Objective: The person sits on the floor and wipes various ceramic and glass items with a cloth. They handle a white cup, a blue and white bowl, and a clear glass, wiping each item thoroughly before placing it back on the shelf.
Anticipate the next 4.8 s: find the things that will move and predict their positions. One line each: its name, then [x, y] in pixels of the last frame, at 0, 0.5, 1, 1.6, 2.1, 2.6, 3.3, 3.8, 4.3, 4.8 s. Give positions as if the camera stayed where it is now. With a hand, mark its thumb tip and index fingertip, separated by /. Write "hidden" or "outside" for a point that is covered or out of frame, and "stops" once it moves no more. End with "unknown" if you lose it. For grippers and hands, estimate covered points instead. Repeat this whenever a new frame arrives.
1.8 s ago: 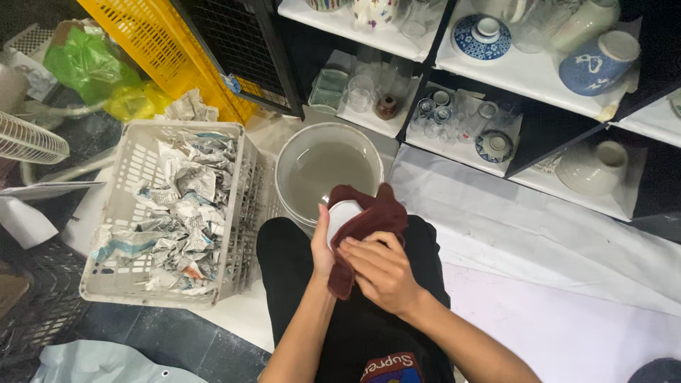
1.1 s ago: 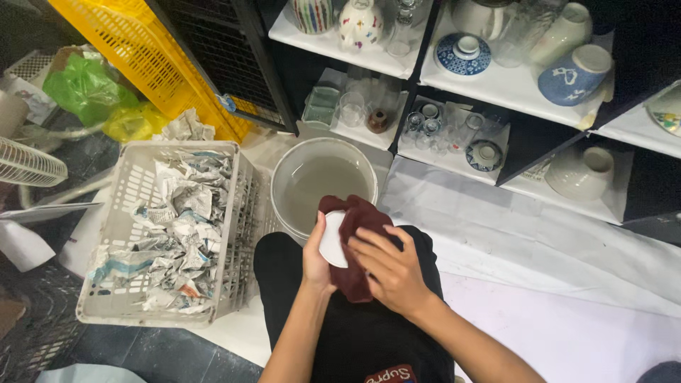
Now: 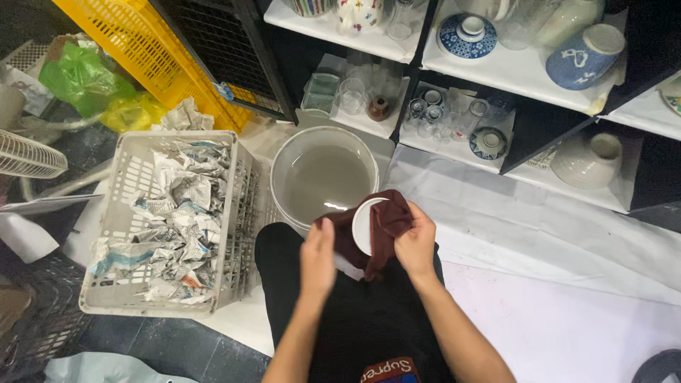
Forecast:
maroon cloth: [381, 226] [381, 224] [371, 229] [365, 234] [379, 235] [382, 231] [387, 230] [406, 223] [412, 231] [426, 230]
small white ceramic dish: [368, 224] [361, 226] [359, 212] [352, 211] [355, 220] [363, 208] [371, 204] [393, 199] [401, 198] [418, 201]
left hand: [327, 221]/[334, 213] [349, 232]/[362, 226] [346, 233]/[350, 209] [337, 234]/[342, 214] [344, 235]/[351, 231] [345, 226]/[348, 219] [355, 225]/[355, 221] [374, 214]/[377, 209] [385, 214]/[387, 197] [403, 220]/[401, 198]
right hand: [386, 215]/[387, 203] [377, 214]/[380, 200] [358, 232]/[368, 204] [356, 237]/[367, 204] [380, 219]/[381, 208] [384, 220]/[384, 206] [386, 220]/[385, 215] [408, 215]/[404, 208] [419, 213]/[410, 208] [434, 212]/[427, 209]

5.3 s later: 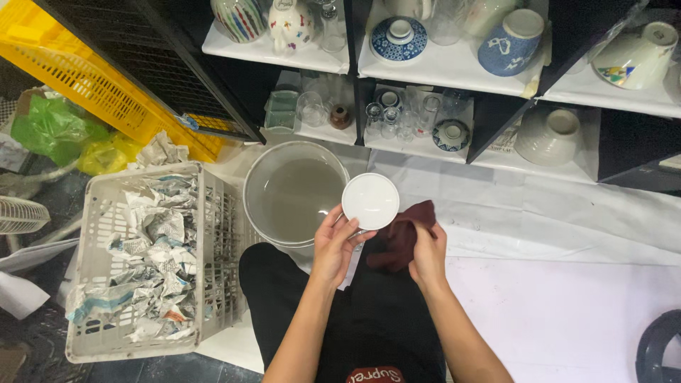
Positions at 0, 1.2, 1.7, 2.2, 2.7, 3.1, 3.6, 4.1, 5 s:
maroon cloth: [402, 234] [422, 192] [402, 171] [386, 221] [401, 234] [477, 225] [467, 166] [467, 176] [345, 213]
small white ceramic dish: [370, 201] [421, 145] [382, 138] [352, 187] [395, 193] [498, 185] [499, 132] [501, 143] [501, 143]
left hand: [355, 220]/[353, 201] [327, 271]/[327, 261] [332, 247]/[332, 234] [342, 203]/[341, 186] [375, 210]/[378, 198] [448, 216]/[447, 202] [429, 250]/[430, 240] [424, 235]/[426, 227] [349, 210]/[344, 211]
right hand: [414, 217]/[408, 215] [434, 166]/[427, 166] [407, 154]/[400, 155] [384, 205]/[382, 196] [412, 210]/[406, 207] [490, 211]/[485, 207] [487, 148]/[480, 149] [491, 159]/[483, 158] [392, 165]/[395, 153]

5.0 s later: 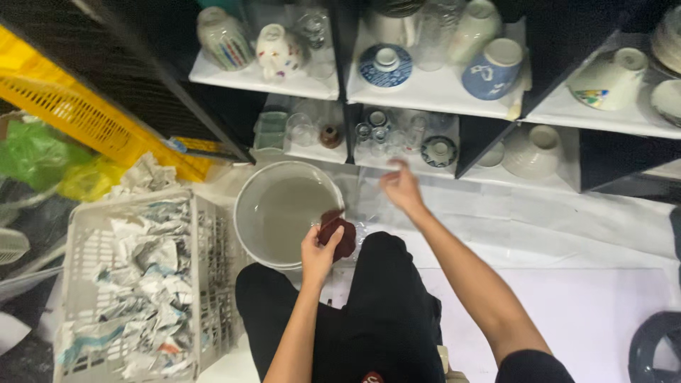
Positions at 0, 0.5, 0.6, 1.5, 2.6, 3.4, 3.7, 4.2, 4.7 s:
maroon cloth: [337, 233] [322, 262] [319, 261] [294, 261] [266, 238] [270, 243] [270, 238] [281, 266] [284, 252]
small clear flared glass: [397, 145] [395, 152] [389, 160] [298, 230] [298, 230] [286, 236] [290, 216] [265, 240] [267, 245]
left hand: [340, 230]/[336, 231] [303, 250]/[312, 248] [304, 249]/[313, 246] [282, 260]/[283, 238] [263, 238]/[261, 231] [260, 230]/[265, 228] [250, 237]/[255, 227] [282, 253]/[274, 230] [289, 267]/[285, 240]
right hand: [382, 182]/[385, 169] [395, 149]/[398, 146] [397, 150]/[401, 149] [309, 215]/[305, 210] [312, 224]/[314, 207] [301, 244]/[293, 216] [308, 222]/[304, 194] [286, 234]/[277, 213] [285, 248]/[274, 223]

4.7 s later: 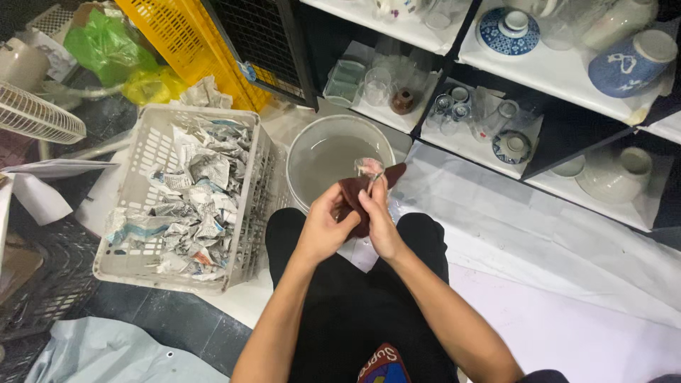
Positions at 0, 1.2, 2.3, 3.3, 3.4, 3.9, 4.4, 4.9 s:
maroon cloth: [360, 197] [386, 219] [385, 202] [376, 250] [372, 250] [373, 252] [373, 245] [386, 237]
small clear flared glass: [368, 179] [350, 187] [382, 212] [382, 235] [379, 234] [365, 250] [360, 258] [364, 231]
left hand: [360, 213]/[361, 187] [337, 203]/[359, 189] [360, 238]/[363, 198] [358, 258]/[374, 243] [365, 261]/[378, 252] [354, 229]/[372, 240] [354, 224]/[376, 244] [363, 258]/[372, 240]
right hand: [367, 192]/[357, 166] [410, 215]/[405, 196] [390, 221]/[404, 192] [400, 248]/[389, 214] [394, 250]/[384, 222] [395, 234]/[381, 216] [382, 262]/[375, 234] [421, 229]/[411, 207]

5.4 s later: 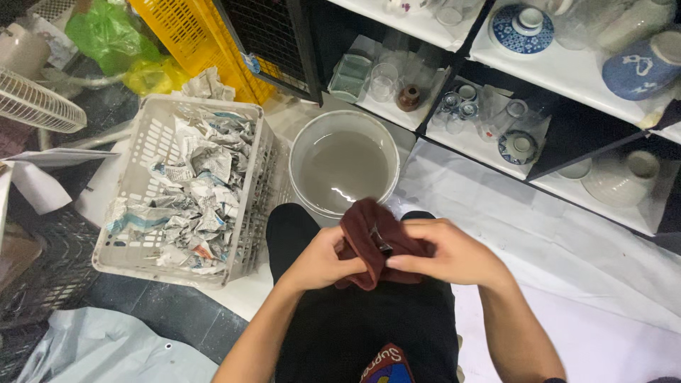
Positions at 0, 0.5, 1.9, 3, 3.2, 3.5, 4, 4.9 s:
maroon cloth: [375, 243] [371, 252] [378, 216] [351, 260] [358, 271] [355, 262] [370, 222] [375, 226]
small clear flared glass: [379, 243] [360, 259] [349, 226] [362, 250] [368, 256] [367, 246] [349, 229] [345, 227]
left hand: [370, 264]/[370, 250] [361, 229]/[375, 234] [318, 211]/[325, 220] [338, 218]/[336, 219] [342, 222]/[339, 223] [339, 218]/[338, 227] [318, 206]/[321, 217] [315, 207]/[321, 217]
right hand: [398, 260]/[396, 249] [385, 254]/[381, 249] [419, 208]/[409, 204] [370, 279]/[364, 257] [369, 293]/[361, 273] [377, 273]/[370, 259] [413, 232]/[418, 222] [436, 212]/[443, 193]

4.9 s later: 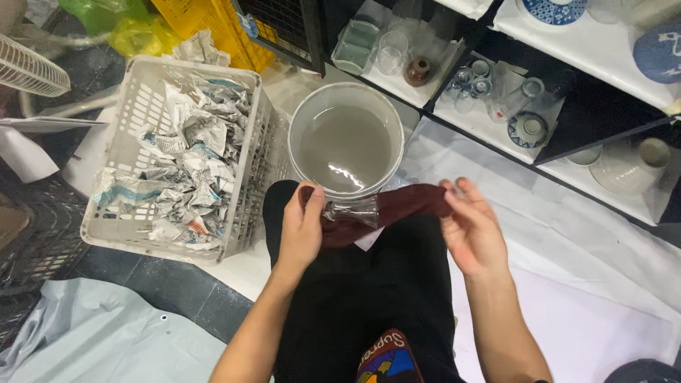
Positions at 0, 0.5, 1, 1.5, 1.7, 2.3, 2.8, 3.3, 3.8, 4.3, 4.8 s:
maroon cloth: [383, 211] [369, 220] [376, 222] [364, 239] [372, 249] [369, 231] [373, 237] [373, 262] [375, 231] [378, 244] [383, 208]
small clear flared glass: [351, 211] [368, 222] [377, 238] [369, 239] [375, 239] [370, 233] [375, 236] [374, 245] [377, 238] [380, 237] [375, 215]
left hand: [319, 189]/[325, 200] [332, 198]/[338, 207] [347, 213]/[346, 216] [343, 206]/[343, 207] [352, 204]/[348, 207] [344, 200]/[346, 208] [355, 200]/[355, 206] [346, 215]/[347, 220] [351, 202]/[351, 205] [353, 203]/[352, 203] [344, 190]/[352, 180]
right hand: [449, 198]/[456, 178] [396, 226]/[407, 204] [388, 241]/[379, 224] [386, 243]/[377, 224] [381, 242]/[370, 232] [385, 243]/[378, 229] [385, 240]/[377, 227] [379, 250]/[365, 246] [389, 243]/[382, 233] [388, 239]/[377, 235] [398, 228]/[393, 213]

